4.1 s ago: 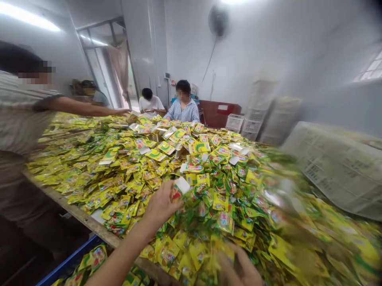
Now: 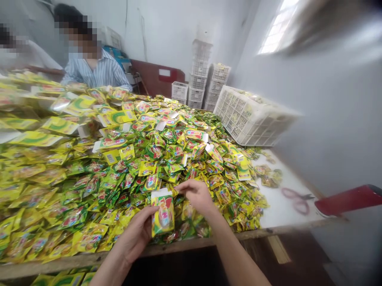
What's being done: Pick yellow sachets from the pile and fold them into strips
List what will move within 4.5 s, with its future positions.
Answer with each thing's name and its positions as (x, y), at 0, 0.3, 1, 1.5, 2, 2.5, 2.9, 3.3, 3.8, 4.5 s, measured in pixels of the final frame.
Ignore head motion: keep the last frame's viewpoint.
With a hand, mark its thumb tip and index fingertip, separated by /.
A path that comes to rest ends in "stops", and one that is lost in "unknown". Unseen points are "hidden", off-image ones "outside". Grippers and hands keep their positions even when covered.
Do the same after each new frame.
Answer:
yellow-green carton with white flap: (162, 212) (148, 227) (138, 197) (124, 230) (154, 253) (163, 277) outside outside outside outside
yellow sachets: hidden hidden (192, 175) (169, 217) (167, 221) (164, 235) (168, 252) (156, 270) outside hidden
left hand: (162, 207)/(164, 204) (155, 221)/(154, 206) (136, 197)/(135, 185) (117, 229)/(120, 215) (141, 255)/(148, 236) (155, 266)/(163, 248) outside/(167, 280) (156, 284)/(166, 264) outside outside/(157, 274)
right hand: (186, 191)/(176, 188) (168, 181)/(177, 169) (190, 180)/(191, 171) (169, 217)/(167, 210) (170, 217)/(169, 209) (166, 237)/(162, 233) (169, 261)/(167, 260) (160, 274)/(154, 272) outside (160, 280)/(160, 267)

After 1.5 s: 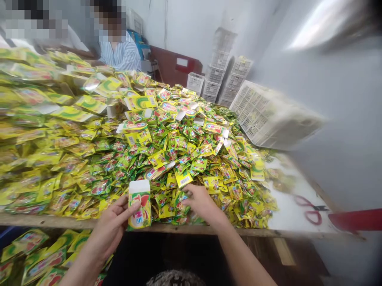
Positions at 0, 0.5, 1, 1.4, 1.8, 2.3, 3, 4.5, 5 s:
yellow-green carton with white flap: (139, 206) (163, 231) (171, 253) (173, 270) (172, 276) (169, 282) (166, 280) (165, 276) hidden
yellow sachets: (183, 202) (184, 204) (182, 216) (184, 232) (174, 244) (172, 261) hidden hidden hidden
left hand: (141, 203)/(142, 192) (159, 229)/(164, 215) (172, 241)/(178, 227) (173, 263)/(182, 254) (173, 256)/(180, 241) (178, 274)/(181, 268) (162, 258)/(172, 248) unknown
right hand: (183, 202)/(182, 195) (187, 201)/(186, 194) (184, 218)/(180, 214) (185, 239)/(182, 238) (178, 248)/(173, 245) (177, 266)/(169, 269) (177, 253)/(177, 243) (168, 263)/(168, 255) (219, 187)/(208, 179)

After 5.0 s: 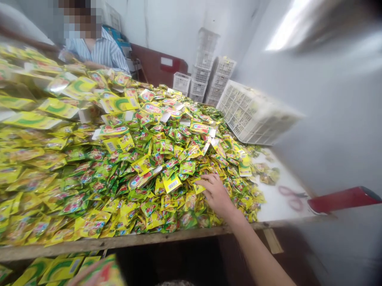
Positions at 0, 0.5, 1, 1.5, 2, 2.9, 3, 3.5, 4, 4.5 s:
yellow-green carton with white flap: hidden hidden (163, 187) (164, 220) (151, 285) outside outside outside outside outside
yellow sachets: hidden hidden (189, 177) (176, 191) (159, 257) (169, 263) (171, 263) hidden hidden hidden
right hand: (208, 189)/(198, 182) (188, 171)/(187, 166) (189, 177)/(193, 172) (175, 193)/(176, 192) (161, 257)/(156, 259) (168, 274)/(164, 264) (169, 271)/(165, 263) (170, 283)/outside (162, 280)/outside (174, 269)/(173, 271)

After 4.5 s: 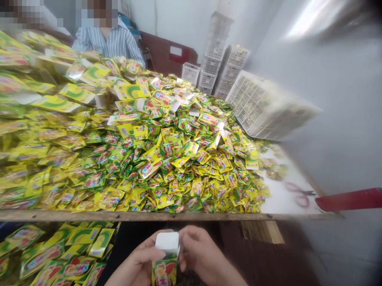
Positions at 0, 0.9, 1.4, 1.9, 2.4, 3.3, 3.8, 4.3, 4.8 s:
yellow-green carton with white flap: (149, 169) (149, 169) (149, 169) (149, 169) (149, 169) (149, 169) (149, 169) (147, 163) (114, 165)
yellow sachets: hidden hidden hidden (200, 191) (194, 198) (197, 198) (194, 194) (186, 199) (191, 189)
left hand: (165, 253)/(174, 233) (164, 243)/(167, 244) unknown
right hand: (180, 241)/(179, 243) (167, 248)/(169, 239) (199, 196)/(193, 193) (199, 190)/(202, 192) (196, 206)/(194, 205) (201, 190)/(206, 200) (193, 194)/(194, 197) (184, 201)/(185, 202) (191, 189)/(191, 192)

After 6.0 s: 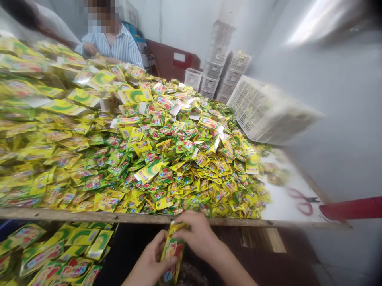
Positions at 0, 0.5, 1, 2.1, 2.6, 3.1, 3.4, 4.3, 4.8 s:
yellow-green carton with white flap: (172, 257) (167, 263) (168, 260) (163, 262) (164, 262) (168, 262) (167, 263) (167, 269) (169, 265)
left hand: (178, 255)/(180, 237) (176, 263)/(180, 246) (176, 264)/(179, 245) (163, 241)/(166, 239) (165, 247)/(170, 242) (169, 260)/(173, 241) (169, 261)/(170, 232) (165, 265)/(170, 241) (162, 253)/(161, 248)
right hand: (177, 235)/(173, 227) (165, 257)/(167, 253) (170, 269)/(169, 259) (166, 241)/(167, 240) (166, 244)/(169, 244) (174, 249)/(173, 245) (174, 245)/(173, 245) (174, 252)/(175, 258) (175, 246)/(174, 247)

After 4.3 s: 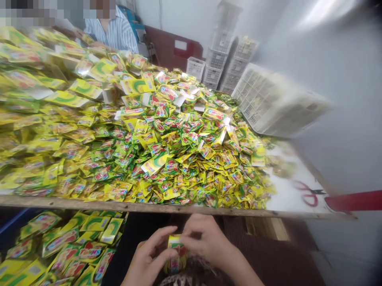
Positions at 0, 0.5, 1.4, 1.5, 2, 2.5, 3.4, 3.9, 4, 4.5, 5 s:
yellow-green carton with white flap: (177, 253) (178, 250) (178, 250) (177, 250) (182, 243) (174, 247) (175, 261) (174, 240) (179, 243) (180, 249) (180, 250)
left hand: (175, 250)/(178, 229) (171, 240)/(169, 235) (174, 239)/(174, 231) (174, 239)/(176, 238) (179, 245)/(182, 223) (170, 233)/(179, 228) (175, 242)/(183, 242) (171, 231)/(175, 222) (174, 233)/(175, 215) (176, 238)/(179, 218) (178, 242)/(181, 220)
right hand: (182, 238)/(183, 243) (183, 233)/(182, 234) (177, 232)/(173, 235) (175, 234)/(174, 234) (186, 232)/(187, 229) (189, 230)/(186, 225) (190, 255)/(188, 240) (185, 234)/(186, 225) (187, 231)/(188, 223) (187, 231)/(188, 228) (189, 231)/(189, 230)

